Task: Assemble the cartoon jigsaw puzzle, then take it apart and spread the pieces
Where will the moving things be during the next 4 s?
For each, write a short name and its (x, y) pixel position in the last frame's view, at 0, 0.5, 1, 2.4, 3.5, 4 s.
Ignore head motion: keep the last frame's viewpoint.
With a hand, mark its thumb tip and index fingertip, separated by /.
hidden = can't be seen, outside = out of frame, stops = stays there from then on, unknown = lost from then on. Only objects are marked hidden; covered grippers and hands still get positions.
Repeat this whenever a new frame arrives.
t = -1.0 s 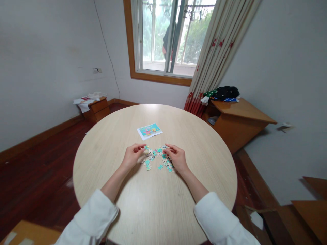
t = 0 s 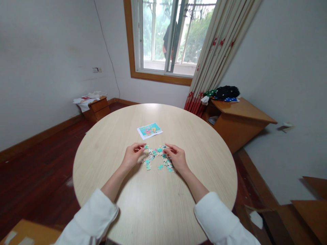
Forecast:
left hand: (146, 148)/(147, 145) (148, 152)/(147, 150) (148, 154)/(150, 153) stops
right hand: (164, 149)/(164, 144) (163, 150)/(160, 148) (166, 148)/(162, 148) (169, 152)/(167, 149) (176, 145)/(174, 140) (175, 146)/(172, 141)

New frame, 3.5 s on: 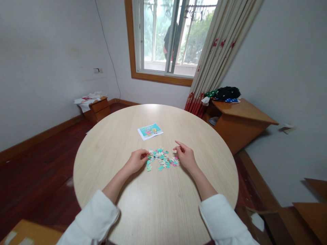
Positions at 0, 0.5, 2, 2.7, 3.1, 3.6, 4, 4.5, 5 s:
right hand: (176, 146)/(174, 141) (176, 147)/(173, 142) (166, 153)/(162, 152) (159, 163)/(159, 149) (162, 156)/(159, 150) (167, 150)/(163, 147) (169, 149)/(165, 146) (170, 148)/(166, 148) (156, 167)/(154, 151)

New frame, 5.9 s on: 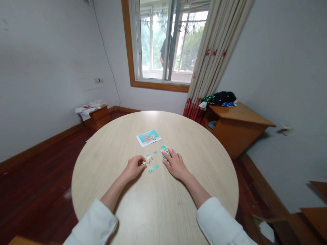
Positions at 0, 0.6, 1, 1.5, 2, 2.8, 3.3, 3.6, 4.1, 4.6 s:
teal jigsaw piece: (145, 163) (135, 156) (130, 155) stops
pale green jigsaw piece: hidden (143, 165) (143, 165) (143, 165) (143, 165) (142, 164) (142, 164) (141, 163) (131, 157) (121, 158)
left hand: (146, 165)/(146, 163) (134, 154)/(134, 156) (130, 155)/(131, 156) (129, 153)/(130, 153) (145, 165)/(144, 163) (143, 166)/(143, 164) (143, 164)/(143, 163) (142, 164)/(143, 164) (132, 154)/(131, 156) (121, 156)/(121, 159)

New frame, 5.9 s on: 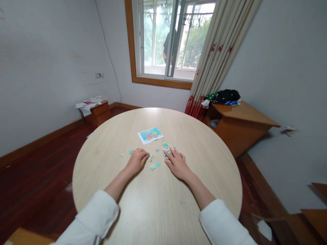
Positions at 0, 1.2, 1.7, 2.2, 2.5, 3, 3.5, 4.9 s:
teal jigsaw piece: (148, 155) (138, 161) stops
whitish jigsaw piece: hidden hidden hidden (150, 156) (146, 154) (140, 151) (140, 153) hidden
left hand: (148, 156)/(150, 156) (138, 159)/(138, 160) (140, 159)/(139, 160) (150, 157)/(152, 158) (145, 151)/(147, 153) (140, 151)/(141, 150) (140, 152)/(139, 152) (152, 157)/(153, 157)

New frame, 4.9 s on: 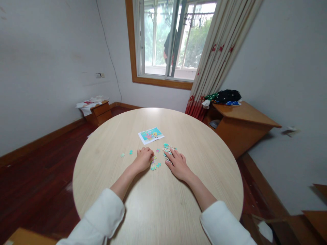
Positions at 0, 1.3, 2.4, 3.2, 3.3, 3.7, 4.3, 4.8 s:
yellow-green jigsaw piece: (153, 157) (129, 161) stops
light teal jigsaw piece: hidden hidden (153, 164) (150, 161) (147, 158) (144, 158) (143, 162) (144, 162)
teal jigsaw piece: hidden (153, 169) (153, 169) (153, 169) (153, 169) (152, 169) (152, 172) (140, 175)
left hand: (152, 158)/(154, 157) (131, 161)/(129, 160) (157, 174)/(155, 168) (149, 158)/(150, 163) (147, 157)/(147, 161) (143, 158)/(145, 159) (143, 164)/(143, 167) (124, 140)/(119, 150)

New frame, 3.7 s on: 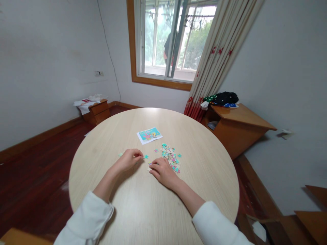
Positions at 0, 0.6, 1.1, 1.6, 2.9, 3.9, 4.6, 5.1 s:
pile of jigsaw pieces: (171, 157) (171, 157) (171, 157) (171, 157) (175, 162) (183, 157) stops
teal jigsaw piece: (150, 169) (150, 172) (138, 175) (134, 176) stops
patterned jigsaw piece: hidden hidden hidden hidden hidden hidden (167, 153) (154, 162)
left hand: (141, 157)/(143, 159) (141, 164)/(141, 167) (122, 140)/(117, 149) (119, 140)/(116, 148) (139, 149)/(134, 156) stops
right hand: (150, 171)/(149, 169) (150, 173)/(150, 173) (138, 175)/(138, 177) (132, 179)/(134, 180) (178, 152)/(175, 152) (157, 158)/(154, 159) (168, 154)/(167, 155) (154, 165)/(154, 163)

